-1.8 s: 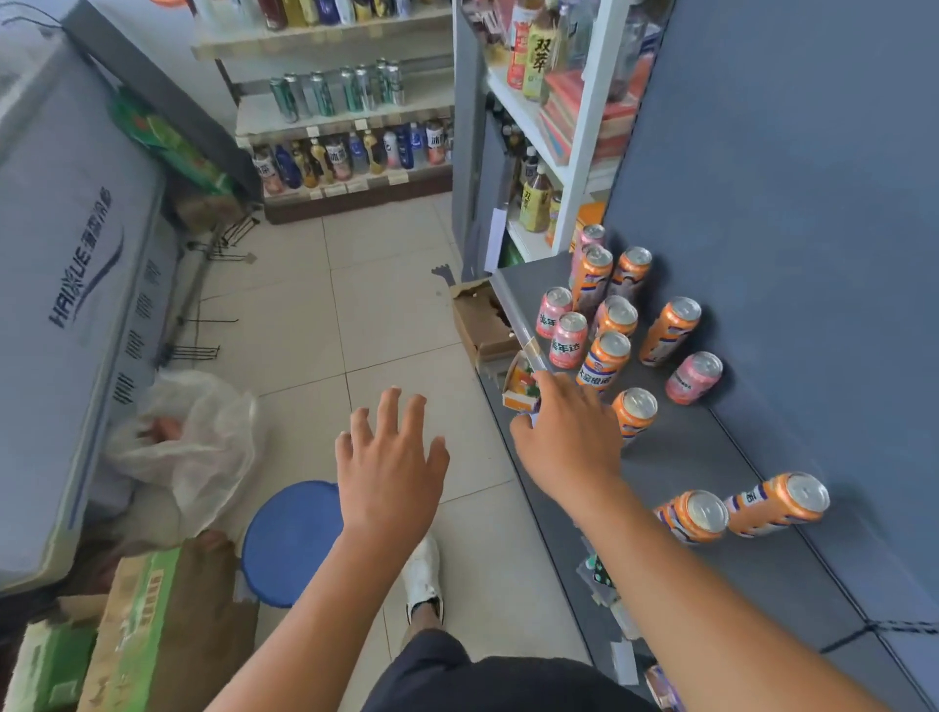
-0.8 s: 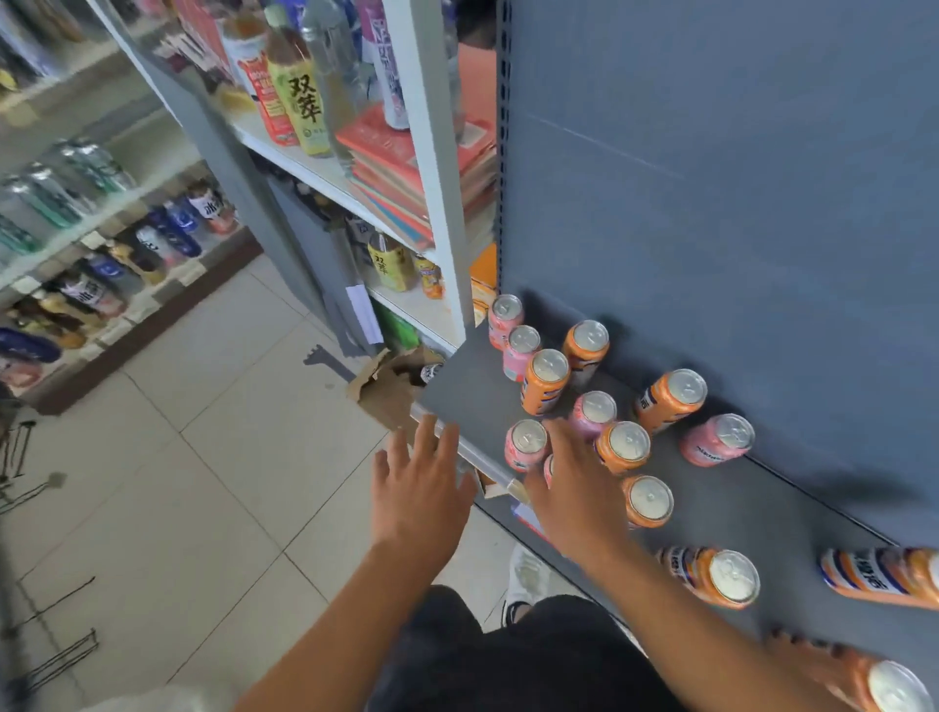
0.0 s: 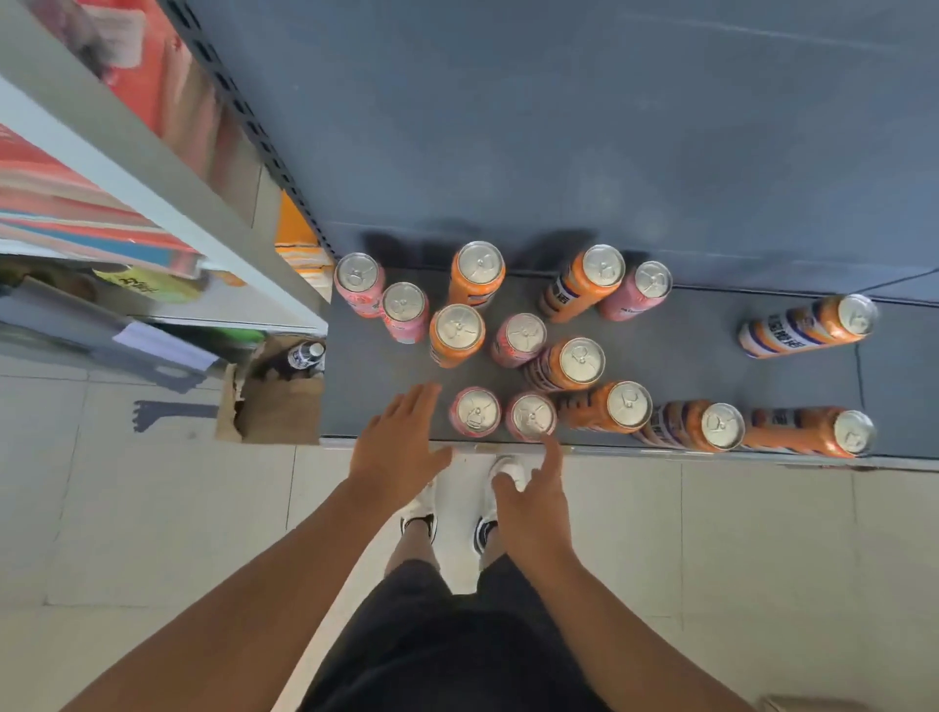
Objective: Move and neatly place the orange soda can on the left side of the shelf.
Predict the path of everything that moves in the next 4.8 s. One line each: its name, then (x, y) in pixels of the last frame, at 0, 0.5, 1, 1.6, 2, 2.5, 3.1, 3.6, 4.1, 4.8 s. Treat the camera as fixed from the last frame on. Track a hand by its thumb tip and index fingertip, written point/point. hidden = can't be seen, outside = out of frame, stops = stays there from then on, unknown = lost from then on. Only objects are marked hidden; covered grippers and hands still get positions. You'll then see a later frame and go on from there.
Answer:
pink Mirinda can: (475, 413) (476, 411) (462, 422) (407, 417) (495, 380) outside hidden outside outside outside
pink Mirinda can: (530, 417) (533, 411) (529, 424) (539, 414) (754, 438) outside outside outside outside outside
left hand: (454, 443)/(436, 382) (483, 442)/(470, 386) (484, 449)/(469, 402) (418, 397)/(435, 390) (545, 474)/(540, 330) unknown
right hand: (506, 473)/(548, 427) (501, 422)/(540, 395) (490, 445)/(535, 409) (506, 430)/(522, 386) (764, 443)/(690, 365) unknown

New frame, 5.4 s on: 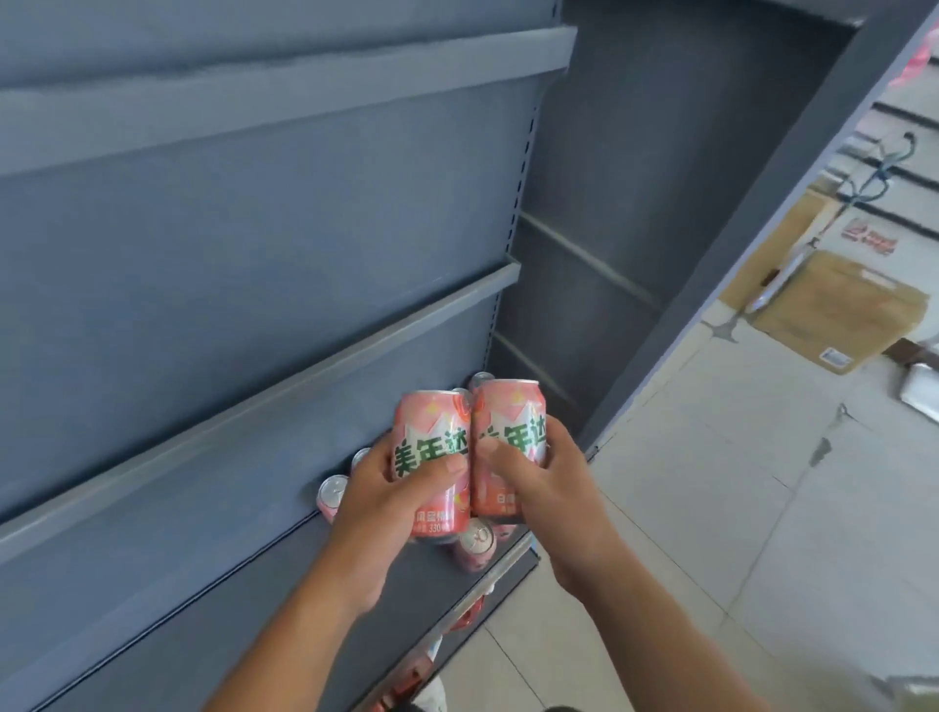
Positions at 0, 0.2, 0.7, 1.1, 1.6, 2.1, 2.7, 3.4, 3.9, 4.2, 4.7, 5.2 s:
pink Mirinda can: (431, 462) (392, 444) (352, 474) (343, 511) (350, 521) (355, 527) (356, 528) (356, 528) (356, 528) (356, 528) (356, 528) hidden
pink Mirinda can: (509, 448) (461, 422) (409, 438) (391, 459) (382, 481) (389, 499) (390, 501) (390, 501) (390, 501) (390, 501) (390, 501) hidden
left hand: (464, 468)/(454, 434) (418, 436)/(404, 417) (384, 468)/(344, 451) (377, 521)/(330, 502) (380, 523)/(347, 511) (380, 534)/(344, 516) (381, 536)/(326, 529) (388, 575)/(345, 564) (321, 658)/(255, 673) outside unknown
right hand: (480, 441)/(502, 418) (438, 412)/(447, 397) (393, 456)/(391, 411) (386, 486)/(380, 439) (379, 505)/(369, 465) (394, 526)/(391, 475) (400, 521)/(393, 481) (424, 538)/(400, 512) (348, 608)/(322, 569) outside outside unknown

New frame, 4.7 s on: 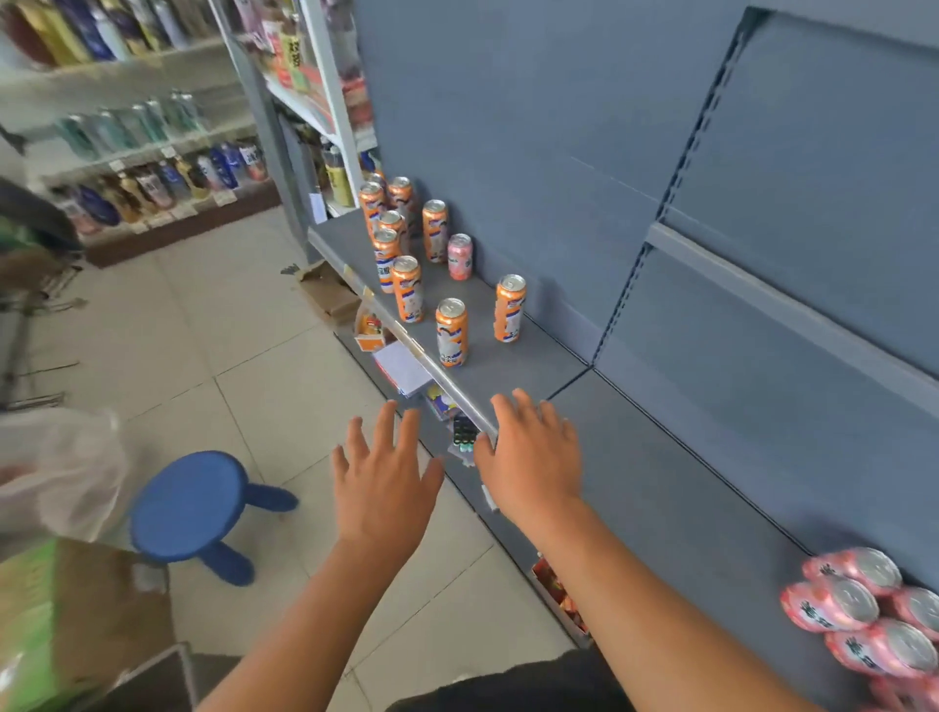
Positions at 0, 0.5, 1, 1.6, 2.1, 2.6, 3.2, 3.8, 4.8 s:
pink Mirinda can: hidden hidden hidden (396, 234) (396, 234) (396, 234) (396, 234) (399, 220) (377, 131)
pink Mirinda can: (459, 257) (459, 257) (459, 257) (459, 257) (459, 257) (459, 257) (460, 256) (453, 246) (423, 160)
left hand: (438, 455)/(413, 417) (356, 349)/(334, 325) (316, 255)/(297, 237) (299, 206)/(301, 193) (329, 194)/(332, 184) (360, 214)/(368, 209) (390, 246)/(399, 231) (400, 229)/(405, 225) (373, 123)/(382, 133)
right hand: (483, 429)/(496, 397) (399, 333)/(408, 324) (357, 237)/(360, 229) (346, 217)/(353, 209) (383, 203)/(395, 205) (417, 221)/(429, 229) (437, 249)/(460, 260) (435, 237)/(448, 243) (409, 139)/(421, 159)

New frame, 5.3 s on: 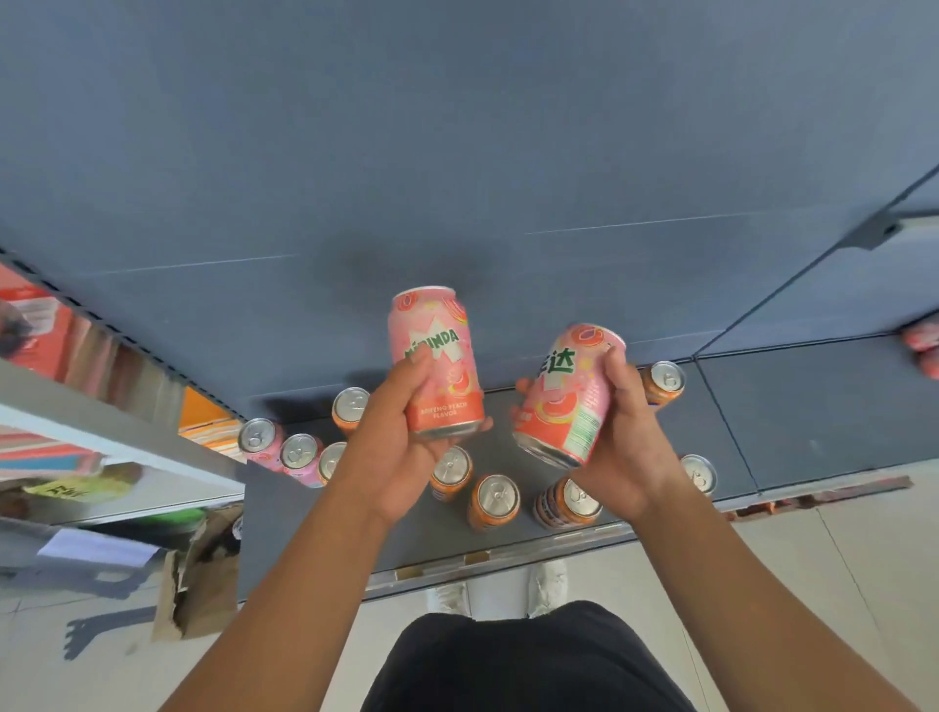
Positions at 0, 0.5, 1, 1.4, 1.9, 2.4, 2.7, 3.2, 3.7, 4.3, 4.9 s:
pink Mirinda can: (436, 363) (746, 365) outside outside outside outside outside outside outside outside outside
pink Mirinda can: (568, 395) (844, 413) outside outside outside outside outside outside outside outside outside
left hand: (438, 354)/(453, 348) (753, 351)/(758, 356) outside outside outside outside outside outside outside outside outside
right hand: (604, 357)/(536, 361) (925, 385)/(825, 381) outside outside outside outside outside outside outside outside outside

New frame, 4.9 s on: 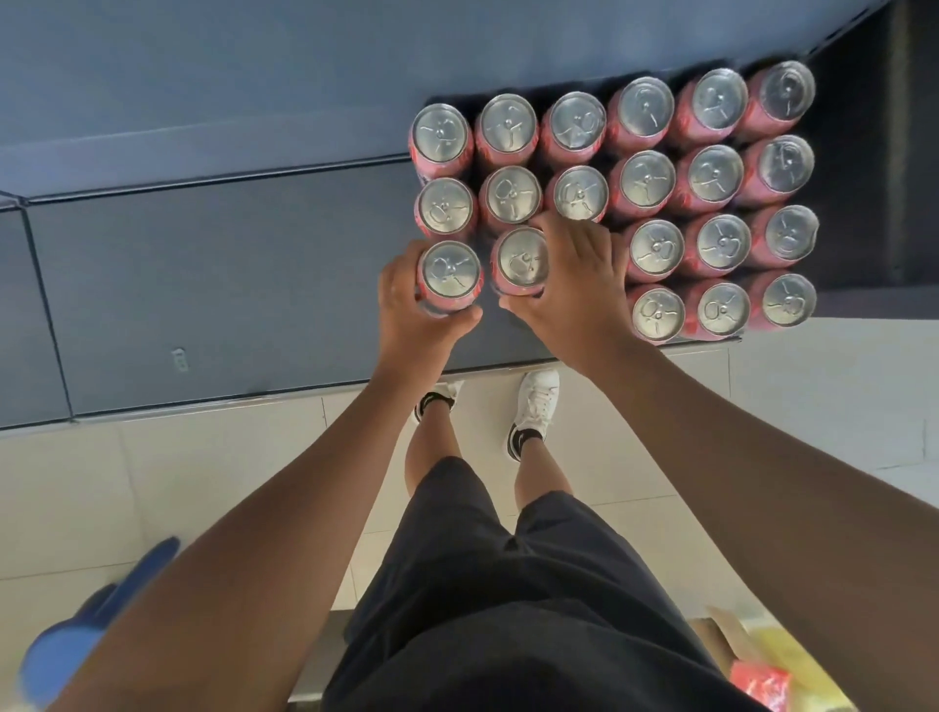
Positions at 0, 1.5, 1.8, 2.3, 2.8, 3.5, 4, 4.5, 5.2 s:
left hand: (481, 312)/(447, 263) (501, 353)/(444, 290) (454, 412)/(393, 346) outside outside outside outside outside outside
right hand: (501, 301)/(538, 228) (591, 362)/(598, 301) (530, 390)/(525, 311) outside outside outside outside outside outside

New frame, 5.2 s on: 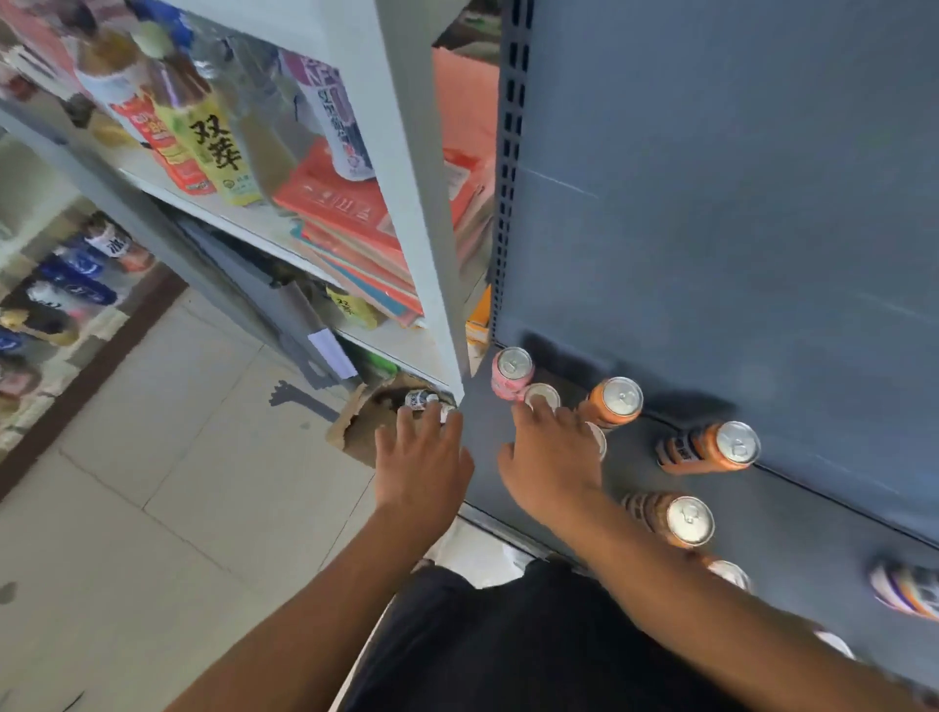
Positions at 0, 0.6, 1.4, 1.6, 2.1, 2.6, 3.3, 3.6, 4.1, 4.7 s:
pink Mirinda can: (512, 373) (509, 369) (453, 425) (429, 436) (405, 421) (399, 411) (443, 424) (515, 448) outside outside
pink Mirinda can: (540, 399) (540, 399) (540, 399) (540, 399) (545, 388) (485, 406) (524, 466) (614, 523) outside hidden
left hand: (465, 443)/(452, 408) (511, 396)/(492, 356) (469, 444)/(460, 412) (431, 435)/(430, 420) (407, 413)/(406, 404) (398, 395)/(404, 393) (434, 399)/(462, 415) (505, 514)/(534, 459) outside unknown
right hand: (508, 438)/(520, 402) (504, 469)/(526, 451) (486, 442)/(532, 431) (482, 420)/(539, 436) (532, 389)/(534, 373) (465, 401)/(474, 407) (519, 440)/(538, 447) (563, 504)/(589, 491) outside unknown

